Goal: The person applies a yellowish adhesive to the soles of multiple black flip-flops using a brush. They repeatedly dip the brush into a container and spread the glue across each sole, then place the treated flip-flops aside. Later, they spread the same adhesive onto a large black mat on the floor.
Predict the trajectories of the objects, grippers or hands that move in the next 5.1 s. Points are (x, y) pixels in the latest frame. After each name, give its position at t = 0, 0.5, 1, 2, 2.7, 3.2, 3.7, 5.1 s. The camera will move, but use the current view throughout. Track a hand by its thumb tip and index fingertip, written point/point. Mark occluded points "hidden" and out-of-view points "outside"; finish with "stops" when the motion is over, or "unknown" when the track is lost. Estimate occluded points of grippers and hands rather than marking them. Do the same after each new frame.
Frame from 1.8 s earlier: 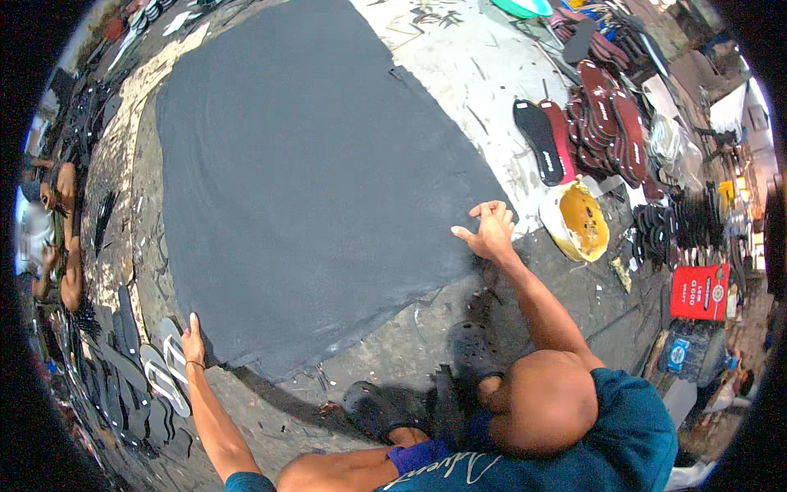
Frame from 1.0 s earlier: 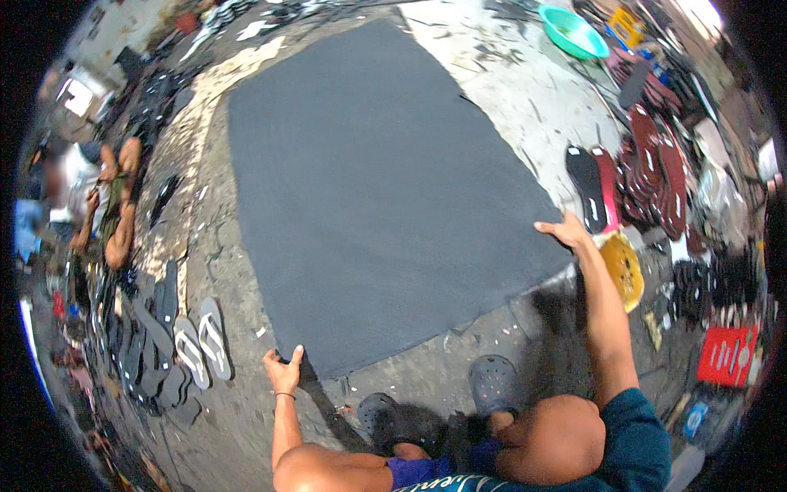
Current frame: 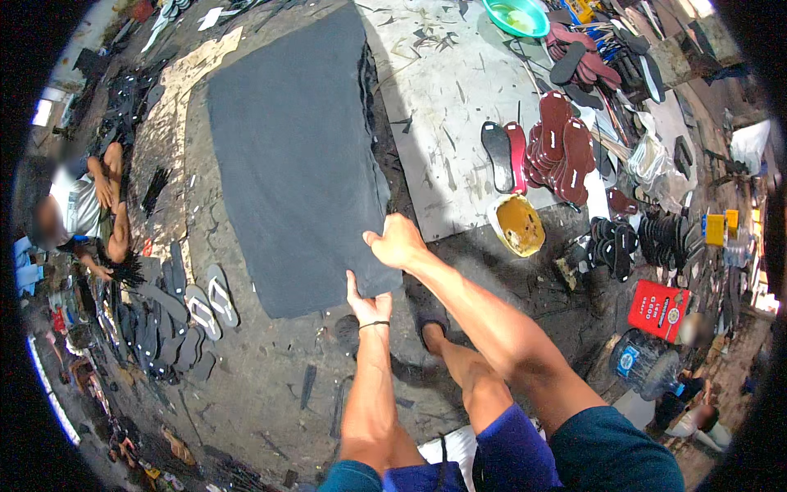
large dark rubber mat: (301, 172) (369, 250) (383, 206) stops
white and yellow glue container: (518, 225) (518, 225) (518, 225) (428, 284) (281, 163) (290, 147) (282, 140) (350, 143)
flat glue scraper: (566, 271) (566, 271) (566, 271) (584, 342) (453, 258) (445, 192) stops
left hand: (344, 275)/(369, 267) (402, 374)/(407, 370) (476, 350)/(475, 353) (416, 315)/(406, 297) (256, 205)/(268, 190) (267, 166)/(277, 151) (256, 162)/(267, 146) (321, 151)/(330, 143)
right hand: (369, 238)/(386, 239) (445, 355)/(457, 355) (548, 325)/(549, 320) (590, 338)/(592, 338) (456, 255)/(460, 253) (293, 263)/(293, 269) (385, 127)/(393, 115) (462, 228)/(479, 224)

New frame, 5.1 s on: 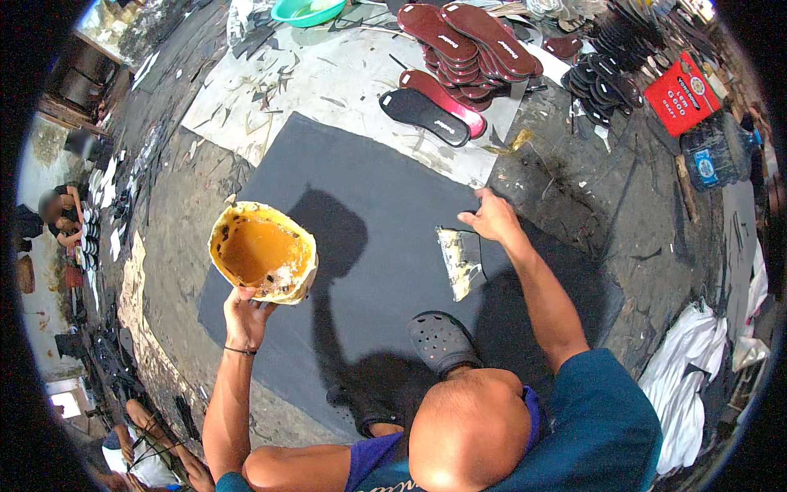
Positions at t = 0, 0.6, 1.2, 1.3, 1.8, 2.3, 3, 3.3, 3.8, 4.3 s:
white and yellow glue container: (263, 252) (268, 254) (261, 214) (260, 211) (248, 208) (236, 224) (133, 379) (238, 429) (280, 443) (280, 443)
flat glue scraper: (459, 261) (459, 261) (444, 227) (444, 223) (426, 206) (292, 199) (338, 110) (313, 202) (432, 218) (516, 177)
left hand: (246, 287)/(253, 269) (257, 291)/(262, 272) (273, 247)/(234, 225) (270, 244)/(232, 221) (248, 238)/(231, 222) (225, 247)/(234, 232) (144, 396)/(153, 373) (239, 452)/(241, 438) (274, 462)/(279, 459) (225, 308)/(218, 301)
right hand: (463, 219)/(475, 198) (467, 215)/(475, 191) (452, 244)/(443, 230) (452, 237)/(442, 220) (430, 207)/(429, 187) (326, 211)/(304, 190) (357, 142)/(370, 101) (332, 186)/(311, 187) (450, 222)/(429, 226) (518, 179)/(536, 179)

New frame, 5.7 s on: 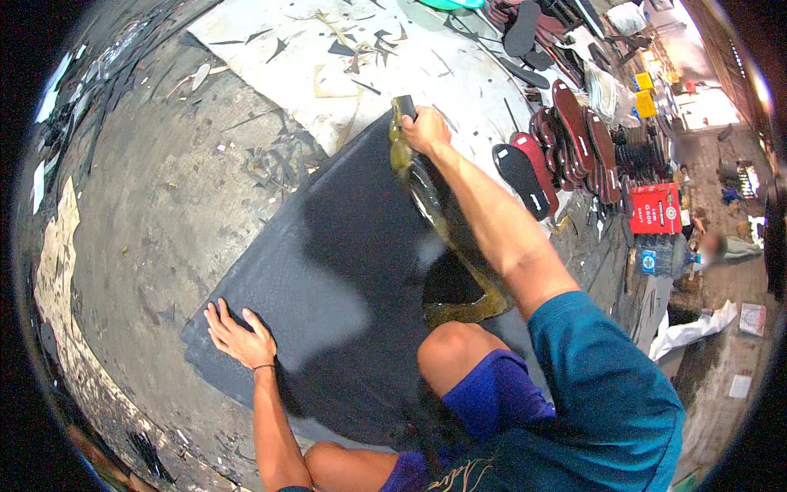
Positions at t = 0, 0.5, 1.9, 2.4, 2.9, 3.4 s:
flat glue scraper: (403, 123) (361, 174) (437, 183) (440, 233) (448, 239) (321, 203)
left hand: (244, 312)/(220, 302) (244, 311)/(219, 301) (257, 335)/(229, 321) (256, 336)/(228, 322) (307, 384)/(283, 371) (312, 386)/(287, 373)
right hand: (406, 124)/(410, 118) (386, 175)/(362, 169) (442, 177)/(448, 180) (470, 230)/(446, 224) (453, 241)/(459, 234) (330, 215)/(328, 196)

